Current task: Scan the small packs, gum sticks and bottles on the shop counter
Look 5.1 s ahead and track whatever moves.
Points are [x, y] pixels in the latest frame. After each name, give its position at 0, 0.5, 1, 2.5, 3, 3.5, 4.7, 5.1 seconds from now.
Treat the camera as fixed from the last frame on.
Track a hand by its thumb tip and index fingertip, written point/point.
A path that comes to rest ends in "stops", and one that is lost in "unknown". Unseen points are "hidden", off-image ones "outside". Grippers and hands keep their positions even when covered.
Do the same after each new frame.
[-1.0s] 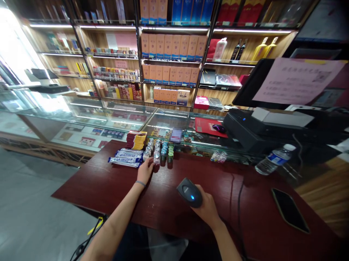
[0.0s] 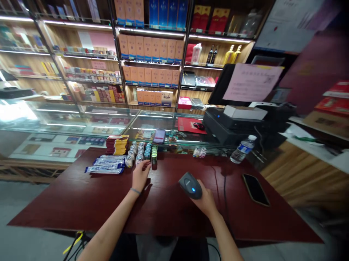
gray barcode scanner: [191, 186] [221, 186] [226, 187] [168, 198] [170, 196] [170, 195] [197, 189] [229, 188]
small pale yellow candy bottle: [196, 152] [196, 152] [197, 151] hidden [134, 167] [126, 171] [127, 168] [127, 168]
left hand: [151, 165]/[149, 161] [192, 158]/[189, 152] [199, 155]/[196, 150] unknown
right hand: [191, 193]/[192, 185] [221, 193]/[221, 183] [226, 194]/[227, 187] [171, 205]/[169, 196] [172, 202]/[170, 191] [171, 202]/[170, 190] [198, 196]/[198, 186] [227, 196]/[229, 185]

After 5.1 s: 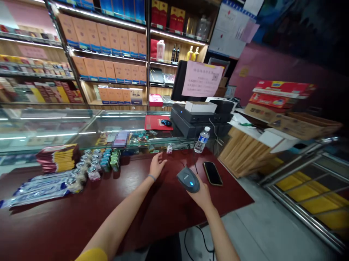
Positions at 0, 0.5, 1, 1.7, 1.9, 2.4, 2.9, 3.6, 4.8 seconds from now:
gray barcode scanner: [189, 180] [194, 181] [187, 179] [144, 187] [135, 198] [130, 208] [132, 206] [134, 204] [140, 197]
small pink candy bottle: [170, 149] [170, 149] [162, 153] [101, 181] [98, 180] [96, 181] [87, 180] [91, 184] [91, 185]
left hand: [166, 161]/[163, 154] [172, 152]/[168, 146] [164, 155]/[162, 152] [96, 180]/[101, 175] [92, 179]/[96, 178] [89, 178]/[98, 176] [80, 181]/[84, 175] [92, 189]/[87, 182] [108, 196]/[112, 192]
right hand: [188, 187]/[189, 177] [193, 187]/[194, 178] [186, 185]/[187, 176] [145, 192]/[146, 182] [141, 200]/[138, 190] [138, 208]/[132, 199] [138, 206]/[133, 197] [140, 204]/[135, 194] [144, 198]/[142, 190]

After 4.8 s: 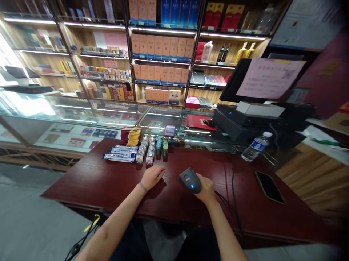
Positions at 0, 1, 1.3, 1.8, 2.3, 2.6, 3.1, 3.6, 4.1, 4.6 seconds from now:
gray barcode scanner: [191, 181] [200, 175] [202, 176] [195, 184] [202, 181] [222, 177] [235, 180] [234, 180] [235, 180] [223, 174]
green gum pack: [165, 152] [166, 152] [172, 156] [173, 160] [175, 159] [198, 149] [211, 146] stops
left hand: [164, 171]/[166, 170] [168, 153]/[167, 148] [170, 154]/[167, 149] [173, 156]/[173, 151] [176, 155]/[174, 150] [199, 149]/[195, 145] [213, 148]/[209, 144] [211, 149]/[210, 146] [210, 149]/[209, 147] [190, 151]/[188, 148]
right hand: [194, 183]/[193, 175] [202, 179]/[201, 171] [204, 181]/[204, 172] [200, 191]/[197, 178] [207, 188]/[204, 177] [224, 182]/[223, 174] [238, 186]/[237, 178] [236, 186]/[236, 177] [237, 185]/[237, 177] [223, 178]/[223, 171]

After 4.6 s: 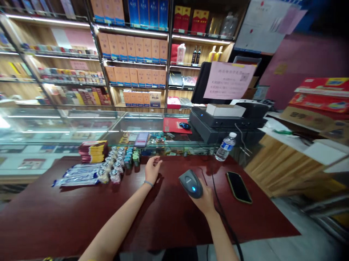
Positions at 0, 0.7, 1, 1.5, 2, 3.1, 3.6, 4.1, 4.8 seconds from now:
gray barcode scanner: [191, 184] [169, 184] [169, 184] [169, 183] [164, 192] [190, 189] [209, 189] [210, 190] [195, 185]
green gum pack: [136, 160] [136, 160] [136, 160] [142, 165] [140, 173] [163, 166] [184, 156] stops
left hand: [161, 161]/[159, 158] [137, 164]/[135, 156] [136, 165]/[137, 158] [139, 166]/[140, 162] [137, 167]/[140, 163] [163, 163]/[162, 158] [184, 156]/[183, 151] [185, 156]/[184, 152] [170, 160]/[168, 155]
right hand: [192, 189]/[192, 180] [168, 189]/[169, 182] [168, 190]/[168, 182] [168, 190]/[169, 182] [166, 199]/[164, 187] [190, 197]/[190, 186] [209, 197]/[209, 186] [209, 196]/[210, 185] [195, 191]/[195, 183]

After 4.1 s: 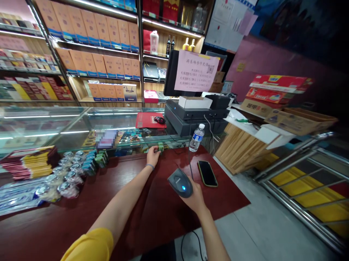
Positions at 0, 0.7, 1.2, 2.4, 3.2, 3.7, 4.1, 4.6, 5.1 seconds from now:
gray barcode scanner: [181, 183] [165, 182] [133, 176] [132, 178] [129, 198] [141, 186] [171, 174] [180, 171] [179, 171]
green gum pack: [101, 161] [101, 161] [101, 161] [114, 174] [104, 179] [118, 176] [149, 160] [161, 154] [160, 150]
left hand: [160, 152]/[158, 148] [142, 158]/[139, 154] [97, 174]/[94, 168] [102, 173]/[103, 168] [97, 174]/[100, 169] [110, 171]/[112, 168] [147, 159]/[145, 153] [161, 153]/[160, 150] [161, 153]/[161, 148]
right hand: [180, 190]/[180, 178] [165, 188]/[166, 180] [134, 183]/[136, 176] [132, 185]/[135, 177] [132, 205]/[129, 196] [145, 193]/[144, 185] [171, 180]/[172, 172] [180, 178]/[180, 170] [180, 177]/[181, 170]

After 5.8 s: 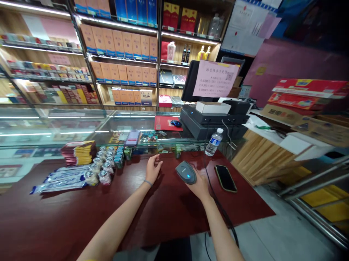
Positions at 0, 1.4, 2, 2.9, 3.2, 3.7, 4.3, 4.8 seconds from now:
gray barcode scanner: [187, 173] [155, 177] [154, 180] [152, 189] [165, 182] [188, 178] stops
blue gum pack: [119, 162] [121, 162] [129, 167] [129, 170] [138, 167] [169, 153] [172, 148] [172, 148]
left hand: [162, 162]/[159, 155] [124, 163]/[123, 157] [126, 164]/[125, 159] [129, 165]/[130, 159] [140, 164]/[138, 160] [171, 154]/[168, 152] stops
right hand: [187, 178]/[187, 171] [155, 184]/[156, 177] [154, 186]/[155, 179] [155, 195]/[153, 186] [168, 189]/[166, 181] [189, 184]/[188, 175] [191, 184]/[191, 177] [191, 183]/[190, 175]

